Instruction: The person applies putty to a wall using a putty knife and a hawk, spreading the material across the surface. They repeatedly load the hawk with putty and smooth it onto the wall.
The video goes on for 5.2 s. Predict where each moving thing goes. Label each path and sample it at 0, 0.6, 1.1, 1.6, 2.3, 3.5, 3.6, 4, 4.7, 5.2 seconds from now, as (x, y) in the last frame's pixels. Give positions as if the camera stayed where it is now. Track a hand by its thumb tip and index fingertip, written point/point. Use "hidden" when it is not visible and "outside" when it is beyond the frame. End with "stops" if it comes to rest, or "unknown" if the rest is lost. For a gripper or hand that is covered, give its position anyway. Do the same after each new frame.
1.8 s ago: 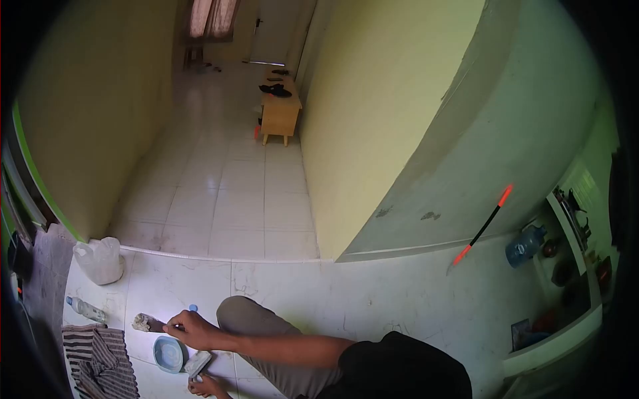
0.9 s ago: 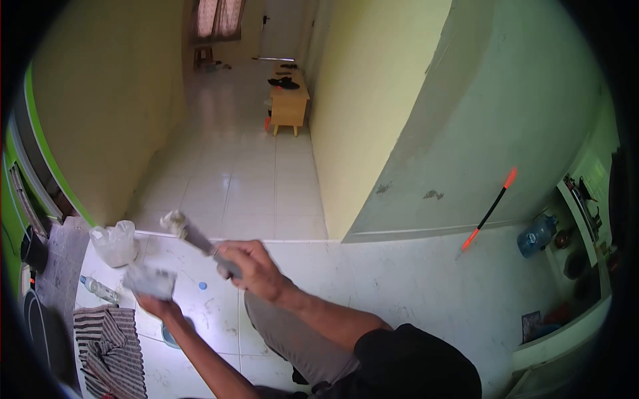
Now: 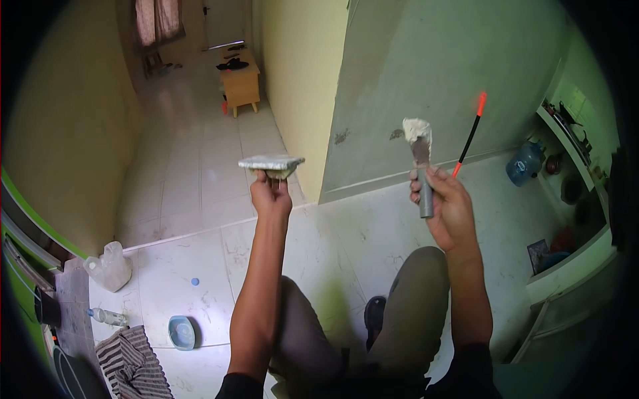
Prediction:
putty knife with grey handle: (422, 167) (383, 131) outside outside outside outside outside hidden outside outside
rectangular plastering trowel (hawk): (272, 164) (261, 173) outside outside outside outside outside outside outside outside
left hand: (255, 168)/(262, 162) (253, 172)/(252, 161) outside outside outside outside outside outside outside outside
right hand: (432, 169)/(420, 169) (386, 134)/(382, 135) outside outside outside outside outside unknown

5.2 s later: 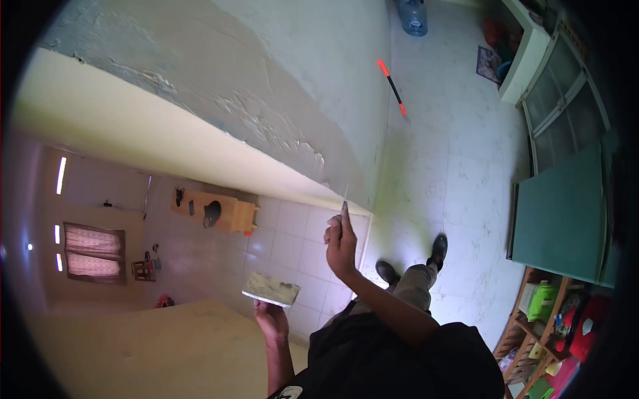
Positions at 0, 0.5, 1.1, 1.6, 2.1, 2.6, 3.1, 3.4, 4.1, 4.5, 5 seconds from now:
putty knife with grey handle: (344, 207) (299, 172) (338, 187) (321, 173) (309, 162) (285, 144) (321, 181) (346, 191) (323, 174) (305, 156) (297, 144)
rectangular plastering trowel (hawk): (271, 289) (273, 290) (275, 291) (272, 292) (271, 294) (269, 295) (271, 293) (273, 293) (270, 296) (266, 300) (264, 302)
left hand: (266, 299)/(260, 284) (267, 300)/(261, 286) (268, 298)/(264, 286) (267, 304)/(261, 288) (266, 305)/(258, 289) (266, 308)/(257, 290) (267, 304)/(259, 288) (267, 304)/(262, 289) (266, 311)/(258, 292) (264, 313)/(255, 295) (261, 314)/(252, 299)
right hand: (334, 224)/(344, 204) (282, 202)/(302, 170) (329, 211)/(339, 183) (313, 190)/(319, 167) (301, 191)/(311, 158) (274, 189)/(286, 147) (324, 217)/(323, 173) (348, 203)/(347, 189) (318, 186)/(316, 165) (304, 168)/(289, 164) (291, 155)/(274, 147)

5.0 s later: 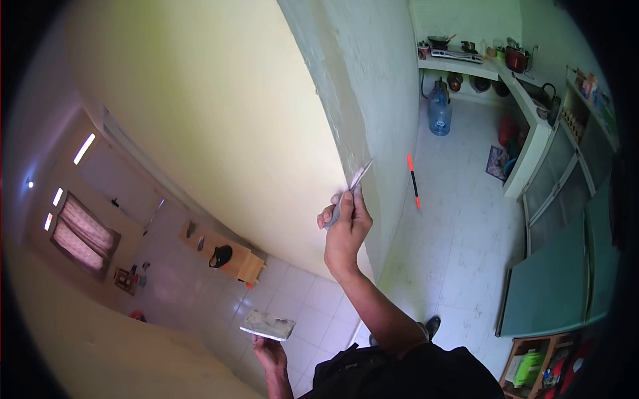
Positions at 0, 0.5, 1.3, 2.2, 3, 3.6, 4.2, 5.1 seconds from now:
putty knife with grey handle: (351, 189) (348, 166) (362, 196) (302, 78) (340, 128) (338, 259) (460, 249) (449, 248)
rectangular plastering trowel (hawk): (268, 325) (266, 326) (272, 332) (264, 338) (265, 336) (302, 291) (395, 285) (428, 312)
left hand: (262, 335)/(257, 321) (261, 335)/(257, 322) (266, 338)/(263, 325) (258, 346)/(252, 333) (258, 346)/(253, 334) (289, 297)/(295, 278) (384, 292)/(388, 273) (422, 322)/(422, 303)
right hand: (347, 194)/(336, 187) (342, 171)/(339, 155) (352, 210)/(358, 186) (290, 112)/(310, 80) (327, 145)/(338, 124) (356, 274)/(336, 255) (470, 250)/(459, 243) (459, 240)/(450, 253)

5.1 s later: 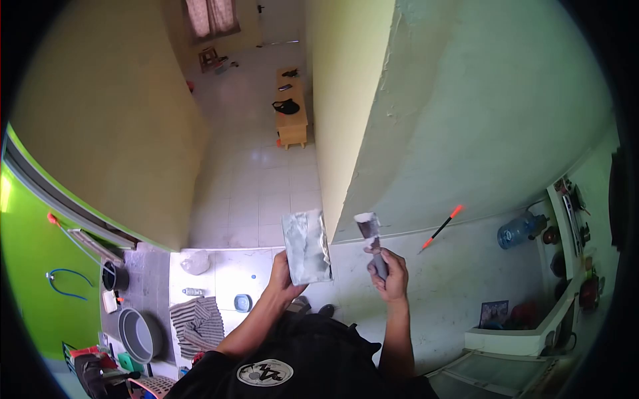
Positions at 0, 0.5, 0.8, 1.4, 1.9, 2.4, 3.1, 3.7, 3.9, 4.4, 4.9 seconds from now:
putty knife with grey handle: (373, 244) (309, 227) (303, 222) (294, 206) (257, 165) (282, 150) (283, 132) (273, 144) (272, 142) (270, 138) (271, 135)
rectangular plastering trowel (hawk): (307, 246) (316, 266) (320, 255) (386, 219) (356, 197) (386, 145) (453, 16) (351, 185) (352, 165) (339, 199) (375, 157)
left hand: (295, 244)/(313, 237) (307, 256)/(321, 253) (310, 254)/(324, 247) (293, 213)/(297, 216) (256, 173)/(256, 175) (278, 159)/(281, 158) (277, 142)/(283, 139) (269, 153)/(272, 151) (268, 151)/(271, 150) (266, 148)/(271, 145) (265, 144)/(272, 140)
right hand: (384, 251)/(370, 249) (330, 251)/(332, 236) (327, 281)/(336, 258) (397, 226)/(397, 216) (368, 201)/(358, 199) (402, 148)/(386, 149) (469, 8)/(456, 2) (354, 190)/(358, 189) (352, 171)/(358, 173) (347, 203)/(345, 202) (382, 158)/(388, 155)

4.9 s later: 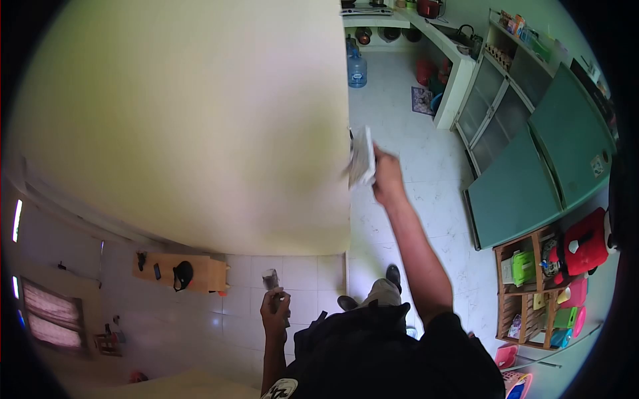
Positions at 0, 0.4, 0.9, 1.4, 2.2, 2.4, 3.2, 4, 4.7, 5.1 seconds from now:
putty knife with grey handle: (274, 290) (277, 295) (281, 297) (279, 299) (273, 303) (270, 300) (269, 303) (286, 305) (282, 315) (289, 304)
rectangular plastering trowel (hawk): (361, 158) outside (366, 192) (381, 89) (341, 55) (359, 158) hidden (388, 152) outside outside
left hand: (288, 300)/(281, 291) (292, 302)/(284, 293) (295, 304)/(288, 294) (293, 305)/(284, 295) (290, 303)/(279, 295) (286, 307)/(274, 296) (284, 308)/(274, 298) (300, 312)/(287, 303) (299, 321)/(285, 312) (305, 311)/(292, 300)
right hand: (371, 147)/(359, 143) outside (374, 184)/(363, 180) (388, 71)/(368, 72) (357, 30)/(364, 22) (384, 138)/(379, 133) unknown

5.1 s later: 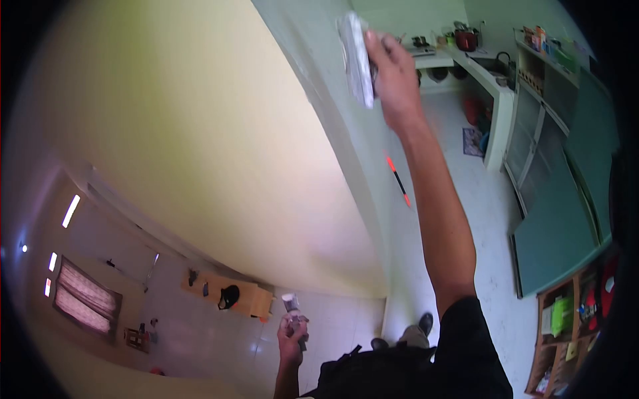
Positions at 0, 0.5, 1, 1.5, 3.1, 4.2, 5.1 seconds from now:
putty knife with grey handle: (295, 315) (294, 314) (292, 320) (299, 318) hidden (337, 306) (340, 309)
rectangular plastering trowel (hawk): (355, 60) (317, 113) (300, 48) (397, 223) hidden (361, 250) (373, 258)
right hand: (364, 32)/(356, 46) (328, 83)/(326, 89) (300, 26)/(312, 39) (406, 210)/(401, 213) unknown

